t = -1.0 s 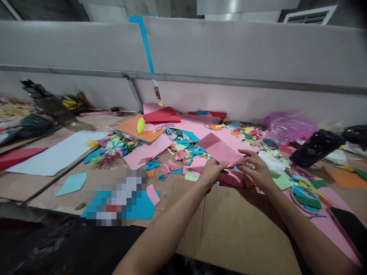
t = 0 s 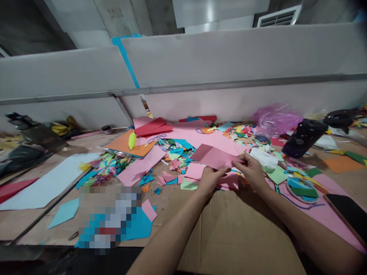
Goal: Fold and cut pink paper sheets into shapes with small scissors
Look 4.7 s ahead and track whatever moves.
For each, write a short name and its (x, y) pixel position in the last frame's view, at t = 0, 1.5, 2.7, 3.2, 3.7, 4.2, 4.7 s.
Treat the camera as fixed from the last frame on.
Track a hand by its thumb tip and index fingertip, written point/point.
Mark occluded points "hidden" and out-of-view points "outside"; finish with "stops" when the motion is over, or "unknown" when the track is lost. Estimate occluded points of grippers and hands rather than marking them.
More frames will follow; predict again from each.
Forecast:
pink paper sheet: (214, 157) (213, 159) (216, 158) (214, 152) (225, 164) (226, 157) (229, 164)
left hand: (230, 167)/(230, 167) (227, 165)/(227, 167) (227, 165)/(228, 165) (221, 163)/(221, 167) (223, 164)/(219, 166) (223, 162)/(222, 168) (226, 165)/(221, 171)

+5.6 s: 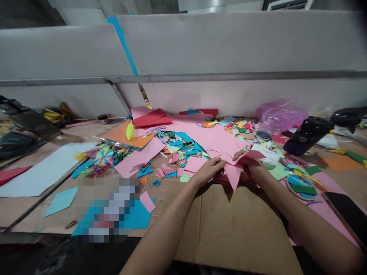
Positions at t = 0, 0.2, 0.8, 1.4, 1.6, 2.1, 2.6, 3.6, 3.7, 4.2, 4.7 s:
pink paper sheet: (236, 167) (236, 168) (225, 167) (238, 155) (238, 158) (239, 157) (233, 158) (233, 147) (237, 152) (237, 151) (231, 148)
left hand: (228, 160)/(223, 168) (227, 158)/(224, 168) (218, 154)/(217, 162) (229, 160)/(225, 168) (230, 162)/(225, 169) (229, 162)/(224, 168) (222, 162)/(217, 168) (225, 156)/(221, 163) (228, 158)/(225, 166) (228, 160)/(224, 167) (227, 158)/(219, 166)
right hand: (237, 159)/(237, 159) (237, 160)/(236, 160) (231, 159)/(228, 156) (232, 158)/(230, 157) (232, 157)/(232, 159) (232, 159)/(230, 157) (241, 151)/(244, 137) (232, 155)/(232, 160) (232, 156)/(234, 160) (233, 155)/(235, 160) (229, 161)/(233, 164)

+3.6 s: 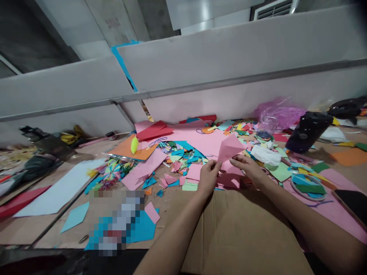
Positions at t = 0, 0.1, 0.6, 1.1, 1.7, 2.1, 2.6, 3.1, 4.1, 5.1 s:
pink paper sheet: (230, 151) (235, 155) (235, 155) (229, 152) (227, 154) (240, 165) (244, 167) (231, 157) (221, 155) (227, 154)
left hand: (223, 161)/(221, 168) (227, 163)/(225, 171) (226, 164)/(224, 172) (225, 162)/(219, 172) (222, 162)/(217, 170) (227, 170)/(228, 167) (231, 174)/(227, 174) (227, 165)/(224, 166) (216, 160)/(214, 161) (224, 164)/(221, 161)
right hand: (229, 160)/(231, 164) (230, 160)/(233, 164) (231, 160)/(235, 164) (228, 166)/(233, 168) (235, 156)/(233, 157) (239, 160)/(234, 163) (239, 169)/(231, 162) (229, 162)/(231, 164) (250, 162)/(249, 163) (233, 158)/(238, 163)

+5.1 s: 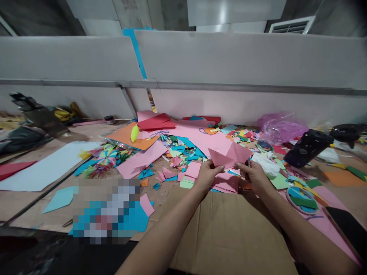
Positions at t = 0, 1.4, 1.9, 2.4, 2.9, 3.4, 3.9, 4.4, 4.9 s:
pink paper sheet: (230, 157) (223, 154) (223, 153) (225, 156) (227, 157) (227, 157) (229, 161) (231, 161) (228, 164)
left hand: (227, 166)/(223, 163) (217, 161)/(215, 158) (218, 161)/(215, 158) (220, 163)/(217, 159) (222, 165)/(220, 161) (222, 165)/(220, 163) (224, 168)/(221, 166) (223, 167)/(221, 165) (220, 167)/(227, 161)
right hand: (236, 162)/(239, 168) (237, 162)/(237, 169) (236, 162)/(236, 169) (235, 162)/(237, 171) (236, 163)/(242, 175) (235, 162)/(243, 175) (234, 164)/(233, 168) (237, 161)/(234, 164) (235, 168)/(231, 158)

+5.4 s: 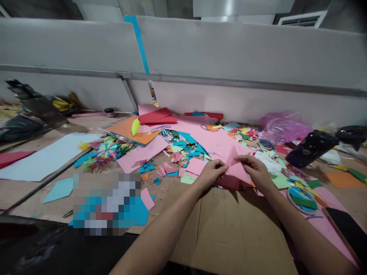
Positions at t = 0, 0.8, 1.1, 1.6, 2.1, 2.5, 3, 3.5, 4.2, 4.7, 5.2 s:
pink paper sheet: (236, 166) (235, 161) (231, 158) (234, 156) (236, 156) (235, 158) (235, 158) (234, 161) stops
left hand: (230, 165)/(225, 169) (229, 165)/(225, 172) (227, 162)/(224, 170) (232, 166)/(232, 173) (234, 169)/(228, 175) (233, 169)/(230, 175) (232, 168)/(230, 173) (228, 167)/(224, 172) (225, 162)/(223, 168) (227, 162)/(225, 170) (229, 162)/(227, 171)
right hand: (241, 164)/(236, 159) (240, 159)/(238, 160) (235, 168)/(233, 160) (236, 164)/(239, 166) (236, 163)/(241, 165) (236, 163)/(240, 157) (234, 164)/(239, 164) (232, 169)/(232, 166) (234, 167)/(233, 162) stops

